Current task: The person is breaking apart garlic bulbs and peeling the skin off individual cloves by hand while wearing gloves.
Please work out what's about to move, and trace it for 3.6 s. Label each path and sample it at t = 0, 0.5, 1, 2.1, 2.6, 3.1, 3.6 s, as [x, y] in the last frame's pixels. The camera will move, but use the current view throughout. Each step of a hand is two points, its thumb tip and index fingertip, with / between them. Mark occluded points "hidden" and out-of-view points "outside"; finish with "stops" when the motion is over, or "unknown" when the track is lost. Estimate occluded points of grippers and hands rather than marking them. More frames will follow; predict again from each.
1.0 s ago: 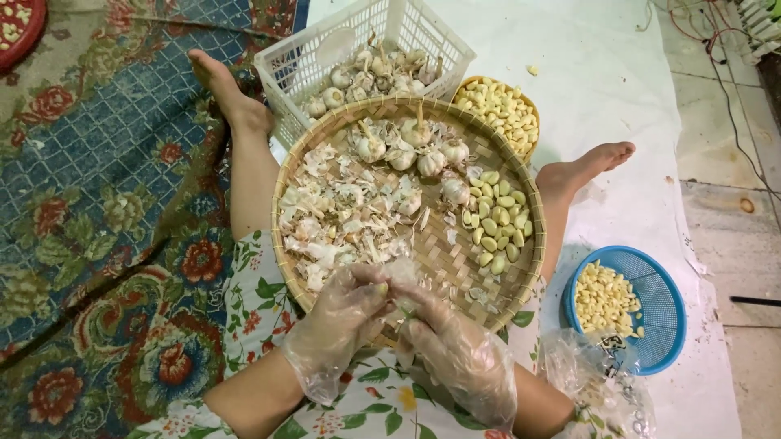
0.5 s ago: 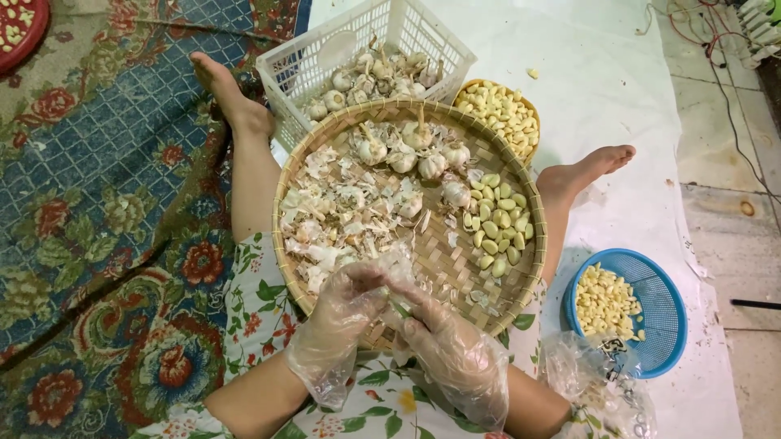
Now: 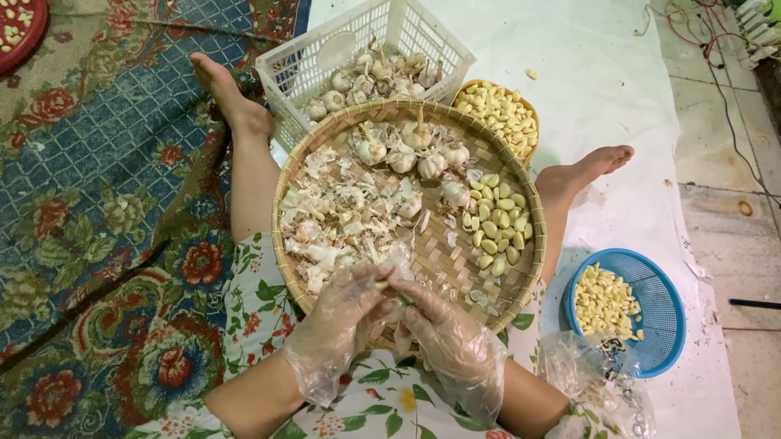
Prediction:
right hand: [412, 319]/[393, 289] [411, 316]/[394, 278] [410, 320]/[394, 283] [420, 308]/[414, 266] [411, 324]/[393, 286] [414, 318]/[392, 288] [413, 327]/[397, 280]

